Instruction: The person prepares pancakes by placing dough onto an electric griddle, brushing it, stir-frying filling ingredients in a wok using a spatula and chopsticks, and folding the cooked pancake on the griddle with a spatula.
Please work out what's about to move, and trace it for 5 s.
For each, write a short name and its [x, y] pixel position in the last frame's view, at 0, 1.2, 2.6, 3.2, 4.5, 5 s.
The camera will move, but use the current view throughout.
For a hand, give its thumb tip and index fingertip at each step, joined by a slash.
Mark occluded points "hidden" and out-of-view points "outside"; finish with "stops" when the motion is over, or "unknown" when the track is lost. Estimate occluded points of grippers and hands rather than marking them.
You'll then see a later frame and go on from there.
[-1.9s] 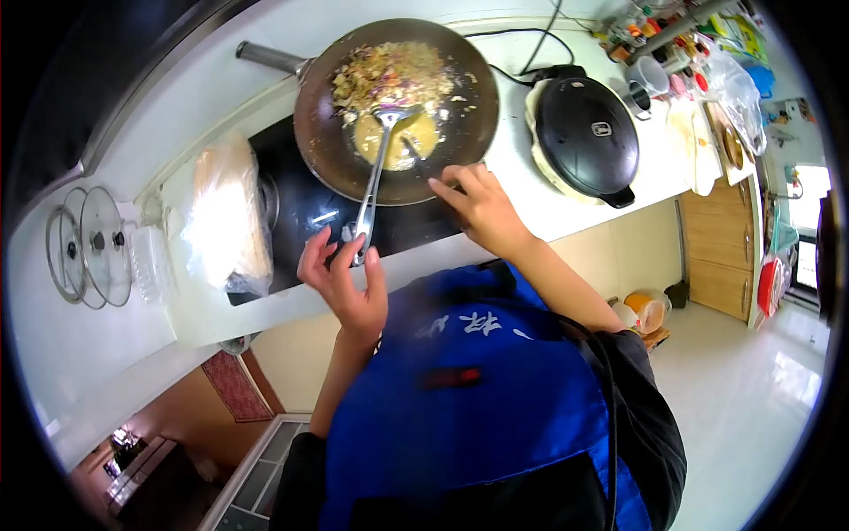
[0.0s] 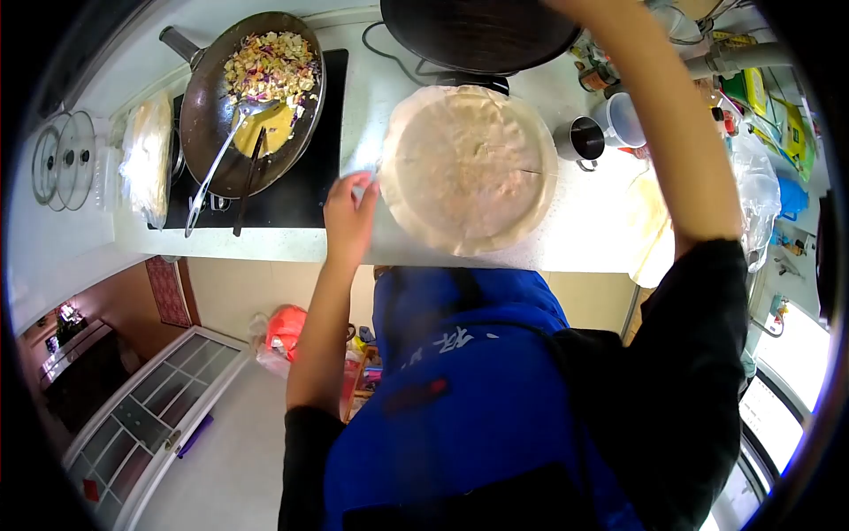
black electric griddle lid: [478, 20] [482, 66] stops
left hand: [379, 176]/[371, 167] [416, 122]/[419, 116] [401, 113]/[393, 111] [382, 166]/[372, 168] [391, 149]/[383, 151] [390, 153]/[381, 154]
right hand: outside [547, 168]/[550, 167] [544, 152]/[552, 155] [519, 113]/[521, 108] [556, 183]/[557, 182] [551, 176]/[554, 177]

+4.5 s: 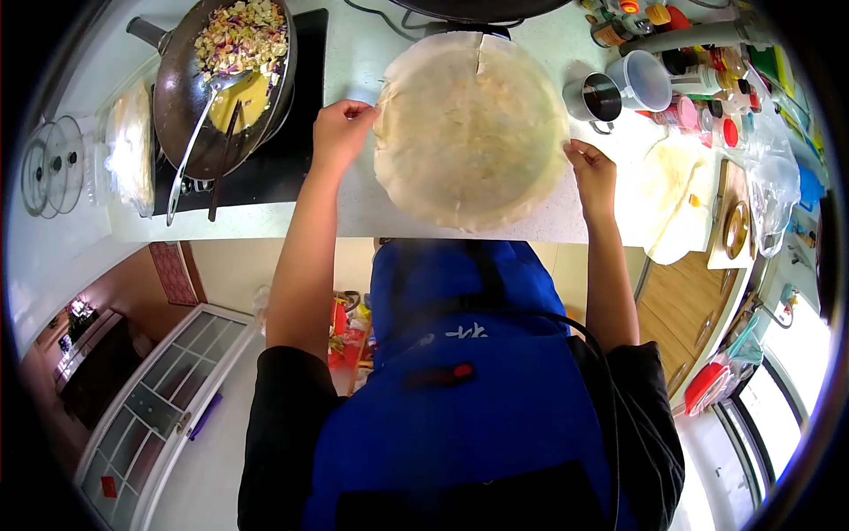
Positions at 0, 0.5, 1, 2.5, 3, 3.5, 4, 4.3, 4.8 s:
black electric griddle lid: [478, 7] [478, 7] [478, 7] outside outside outside outside outside [462, 41]
left hand: [376, 110]/[369, 113] [375, 115]/[366, 116] [369, 125]/[361, 126] [406, 153]/[407, 141] [354, 226]/[354, 218] [412, 212]/[414, 196] [495, 87]/[472, 52] [497, 84]/[472, 48] [471, 197]/[466, 169]
right hand: [567, 145]/[568, 145] [562, 137]/[564, 139] [560, 127]/[565, 128] unknown

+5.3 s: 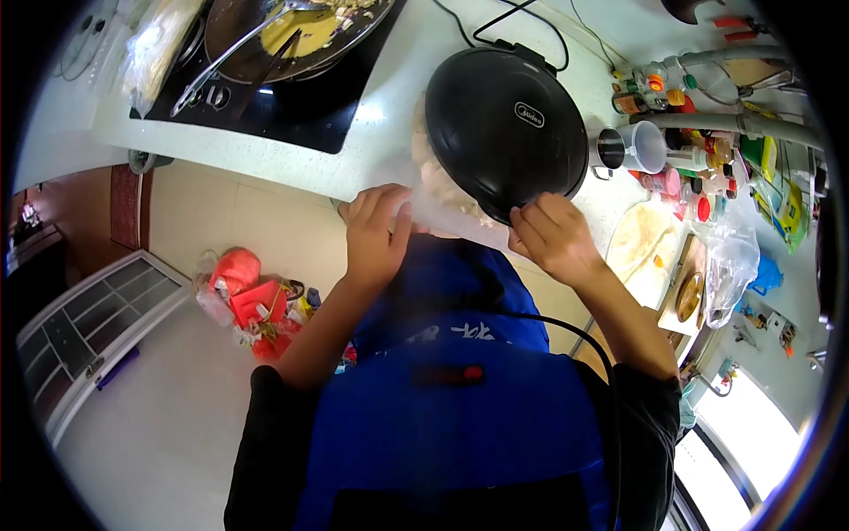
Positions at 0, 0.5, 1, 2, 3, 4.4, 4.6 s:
left hand: [407, 209]/[408, 195] [388, 206]/[388, 199] [401, 118]/[399, 117] [400, 113]/[398, 117] [223, 173]/[210, 154] [214, 163]/[185, 151] [214, 163]/[187, 155]
right hand: [522, 224]/[519, 213] [489, 234]/[487, 220] [493, 242]/[492, 223] [487, 242]/[495, 220] [487, 237]/[496, 219] [466, 257]/[488, 297] [465, 261]/[490, 296]

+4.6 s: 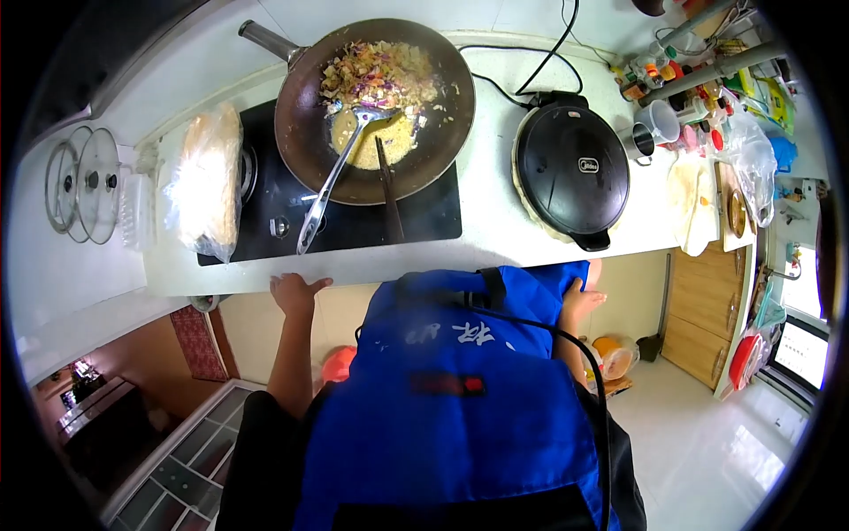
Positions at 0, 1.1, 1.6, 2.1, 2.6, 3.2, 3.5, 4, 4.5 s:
pair of dark chopsticks: [389, 189] [389, 189] [389, 189] [389, 189] [389, 189] [407, 133] [386, 133] [371, 153] [434, 145]
left hand: [331, 282]/[293, 283] [330, 282]/[281, 275] [330, 282]/[281, 275] [328, 281]/[282, 275] [306, 220]/[295, 215] [303, 209]/[310, 219] [300, 208]/[309, 215] [280, 192]/[288, 202] [279, 199]/[287, 204]
right hand: [577, 276]/[604, 294] [578, 280]/[591, 285] [587, 281]/[603, 282] [592, 258]/[594, 245] [417, 236]/[396, 218] [393, 133]/[403, 127] [384, 140]/[383, 133] [382, 169]/[376, 157] [432, 162]/[428, 151]

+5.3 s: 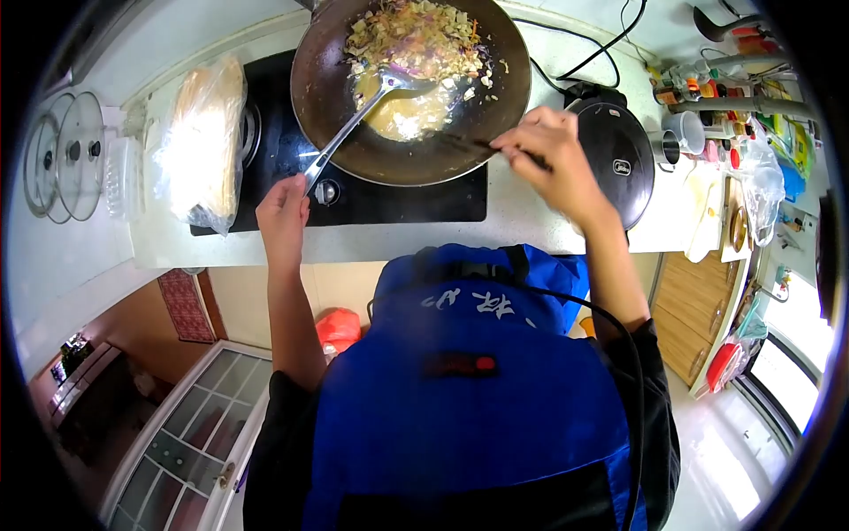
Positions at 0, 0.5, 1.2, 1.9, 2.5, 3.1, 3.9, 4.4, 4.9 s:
metal spatula: [349, 127] [347, 129] [351, 128] [363, 137] [384, 150] stops
pair of dark chopsticks: [491, 147] [513, 108] [535, 73] [462, 34] [419, 12] [422, 23] [422, 25] [394, 55] [410, 33]
left hand: [298, 175]/[307, 183] [298, 176]/[307, 182] [299, 177]/[308, 185] [310, 184]/[319, 191] [339, 202]/[345, 206] stops
right hand: [514, 152]/[507, 143] [537, 111]/[529, 103] [560, 53]/[557, 51] [464, 16]/[463, 14] outside outside/[446, 7] outside/[431, 2] [398, 22]/[400, 23] outside/[416, 1]

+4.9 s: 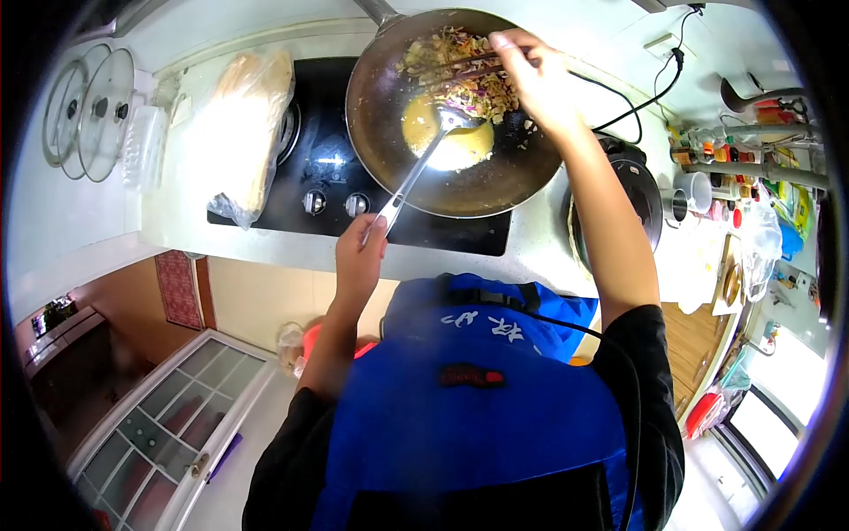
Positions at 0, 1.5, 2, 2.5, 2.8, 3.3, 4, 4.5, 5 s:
pair of dark chopsticks: [470, 69] [483, 66] [474, 80] [449, 89] [441, 82] [469, 75] [455, 92] [485, 84] [581, 116]
right hand: [493, 44]/[489, 44] [516, 56]/[514, 63] [495, 52]/[492, 59] [441, 71]/[453, 72] [425, 60]/[444, 67] [490, 51]/[490, 58] [461, 77]/[467, 77] [501, 62]/[498, 63] [611, 117]/[601, 115]

